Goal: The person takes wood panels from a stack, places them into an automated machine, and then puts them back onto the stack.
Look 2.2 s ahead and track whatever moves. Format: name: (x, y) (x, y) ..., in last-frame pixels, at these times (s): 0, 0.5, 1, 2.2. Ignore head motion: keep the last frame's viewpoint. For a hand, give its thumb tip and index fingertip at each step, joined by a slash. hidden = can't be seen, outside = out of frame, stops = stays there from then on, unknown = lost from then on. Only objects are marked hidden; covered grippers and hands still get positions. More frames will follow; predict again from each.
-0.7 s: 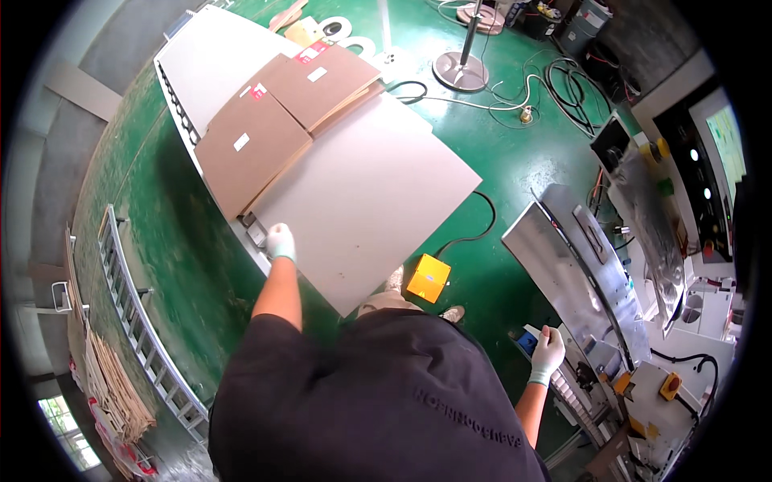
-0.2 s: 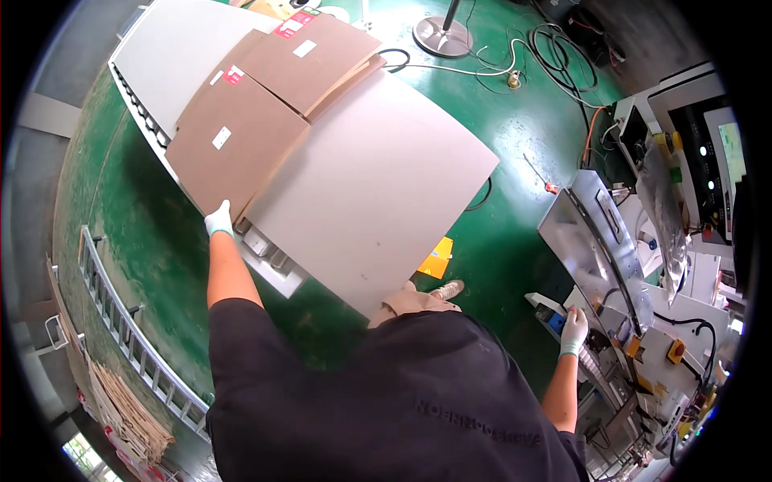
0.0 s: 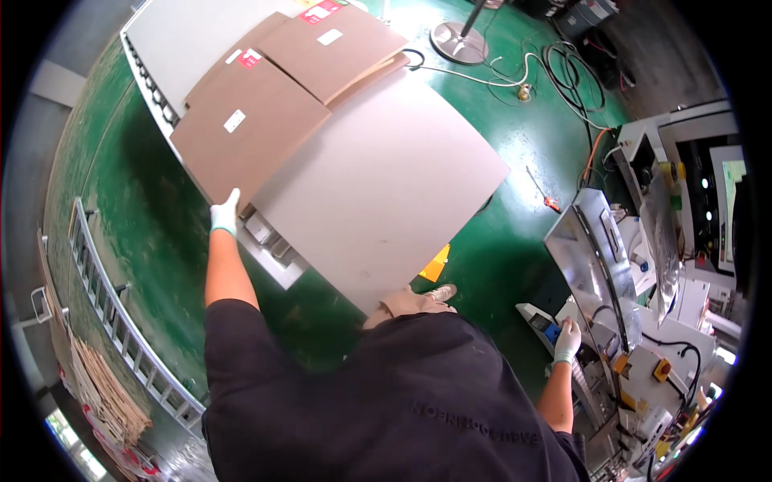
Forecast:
brown wood panel with red and white labels: (246, 129) (261, 183) (340, 238) (564, 338)
left hand: (237, 189)/(229, 196) (262, 241)/(273, 234) (276, 320)/(282, 292) (533, 315)/(528, 317)
right hand: (569, 318)/(564, 323) (566, 317)/(562, 322) (556, 291)/(546, 289) (536, 378)/(532, 368)

